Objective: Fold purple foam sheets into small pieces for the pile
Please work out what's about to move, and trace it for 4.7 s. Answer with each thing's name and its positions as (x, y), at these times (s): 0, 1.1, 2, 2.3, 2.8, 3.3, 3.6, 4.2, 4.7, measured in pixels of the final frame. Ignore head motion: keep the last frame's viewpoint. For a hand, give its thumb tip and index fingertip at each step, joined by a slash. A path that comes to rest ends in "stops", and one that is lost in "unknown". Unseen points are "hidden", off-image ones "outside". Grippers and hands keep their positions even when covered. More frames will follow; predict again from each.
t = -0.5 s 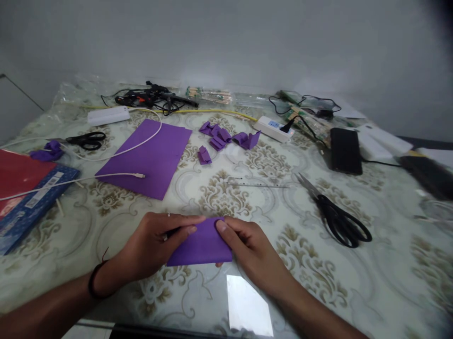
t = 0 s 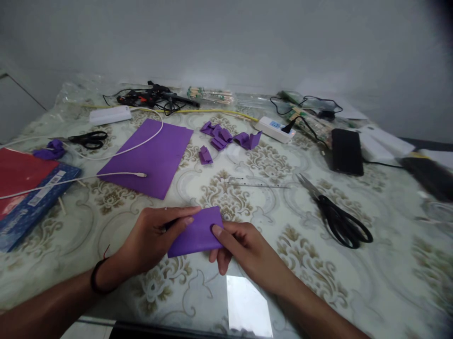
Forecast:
folded purple foam sheet: (197, 233) (186, 216) (195, 222) (197, 223) (198, 222) (199, 220) (198, 220) (197, 214) (200, 228)
left hand: (189, 217)/(200, 208) (178, 205)/(188, 194) (182, 210)/(192, 199) (184, 212)/(193, 200) (185, 211)/(195, 200) (185, 212)/(194, 199) (182, 209)/(193, 198) (187, 213)/(184, 211) (195, 225)/(200, 224)
right hand: (209, 225)/(211, 258) (202, 218)/(198, 254) (186, 234)/(186, 265) (182, 238)/(181, 263) (173, 244)/(177, 268) (169, 253)/(173, 270) (180, 237)/(171, 269) (208, 218)/(216, 244) (213, 218)/(223, 244)

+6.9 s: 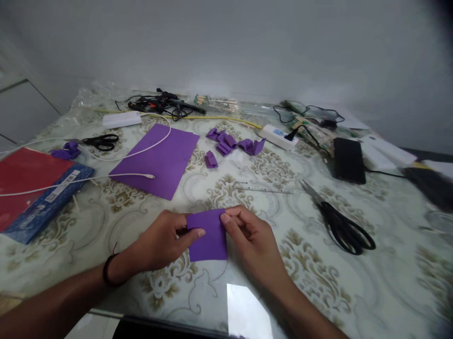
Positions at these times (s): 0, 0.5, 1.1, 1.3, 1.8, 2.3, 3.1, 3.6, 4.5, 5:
folded purple foam sheet: (207, 235) (205, 255) (207, 259) (195, 235) (203, 240) (204, 252) (203, 242) (206, 250) (204, 248) (201, 237)
left hand: (202, 231)/(180, 245) (204, 230)/(203, 234) (202, 227)/(201, 242) (190, 210)/(194, 218) (203, 221)/(207, 224) (204, 235)/(206, 242) (202, 231)/(206, 236) (193, 240)/(195, 243) (201, 233)/(205, 238) (196, 223)/(199, 228)
right hand: (220, 215)/(219, 224) (208, 232)/(208, 243) (211, 234)/(211, 242) (220, 228)/(221, 235) (217, 224)/(214, 229) (215, 240)/(214, 245) (212, 234)/(210, 240) (215, 240)/(214, 246) (217, 236)/(216, 242) (224, 225)/(223, 226)

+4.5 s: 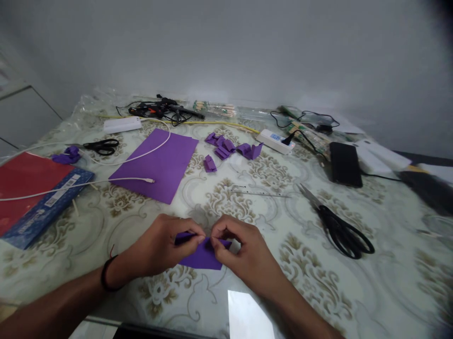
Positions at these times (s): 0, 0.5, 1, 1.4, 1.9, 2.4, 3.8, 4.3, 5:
folded purple foam sheet: (202, 252) (199, 241) (205, 254) (219, 240) (205, 252) (195, 234) (199, 234) (203, 231) (208, 218)
left hand: (200, 237)/(203, 242) (195, 227)/(198, 233) (198, 238)/(201, 245) (187, 212)/(186, 218) (200, 234)/(205, 240) (189, 215)/(192, 221) (193, 222)/(193, 199) (200, 224)/(198, 240) (203, 232)/(204, 244)
right hand: (216, 240)/(214, 247) (222, 229)/(221, 230) (214, 240)/(214, 247) (229, 229)/(228, 235) (212, 237)/(209, 243) (229, 229)/(229, 234) (204, 233)/(215, 243) (210, 227)/(215, 247) (211, 229)/(215, 250)

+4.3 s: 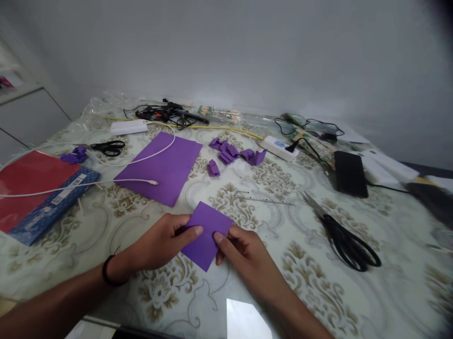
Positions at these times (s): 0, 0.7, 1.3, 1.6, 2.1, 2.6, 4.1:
folded purple foam sheet: (206, 235) (211, 222) (207, 220) (197, 208) (205, 227) (196, 216) (205, 223)
left hand: (203, 228)/(201, 244) (206, 236)/(207, 248) (203, 234)/(197, 263) (196, 224)/(191, 251) (204, 244)/(198, 255) (198, 232)/(191, 251) (203, 238)/(202, 248)
right hand: (213, 232)/(217, 252) (214, 234)/(217, 255) (216, 239)/(221, 252) (243, 217)/(242, 228) (213, 246)/(214, 251) (231, 227)/(234, 234) (211, 242)/(211, 251)

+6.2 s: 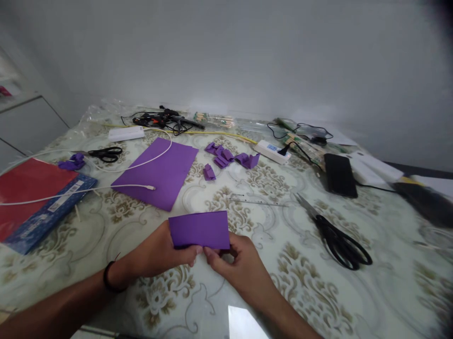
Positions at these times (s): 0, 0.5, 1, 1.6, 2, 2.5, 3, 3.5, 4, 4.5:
folded purple foam sheet: (200, 231) (203, 236) (208, 231) (217, 226) (217, 225) (212, 235) (210, 235) (201, 226) (196, 219) (192, 220)
right hand: (205, 250)/(211, 258) (206, 258)/(214, 264) (210, 252)/(220, 260) (215, 245)/(224, 256) (214, 244)/(225, 256) (204, 255)/(213, 261) (208, 257)/(219, 265) (215, 249)/(220, 252) (224, 242)/(226, 245) (220, 245)/(222, 244)

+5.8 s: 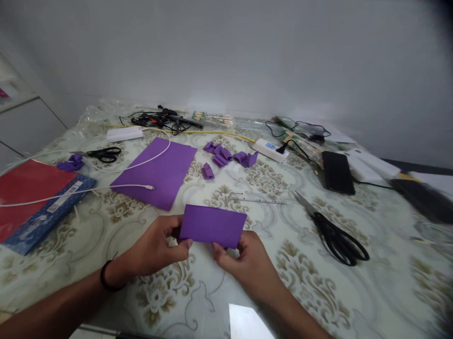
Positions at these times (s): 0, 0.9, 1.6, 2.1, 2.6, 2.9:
folded purple foam sheet: (212, 226) (206, 228) (204, 228) (210, 223) (218, 219) (220, 217)
right hand: (213, 245)/(223, 256) (211, 247)/(217, 256) (209, 248)/(215, 256) (215, 242)/(223, 250) (218, 238)/(221, 248) (219, 236)/(225, 246)

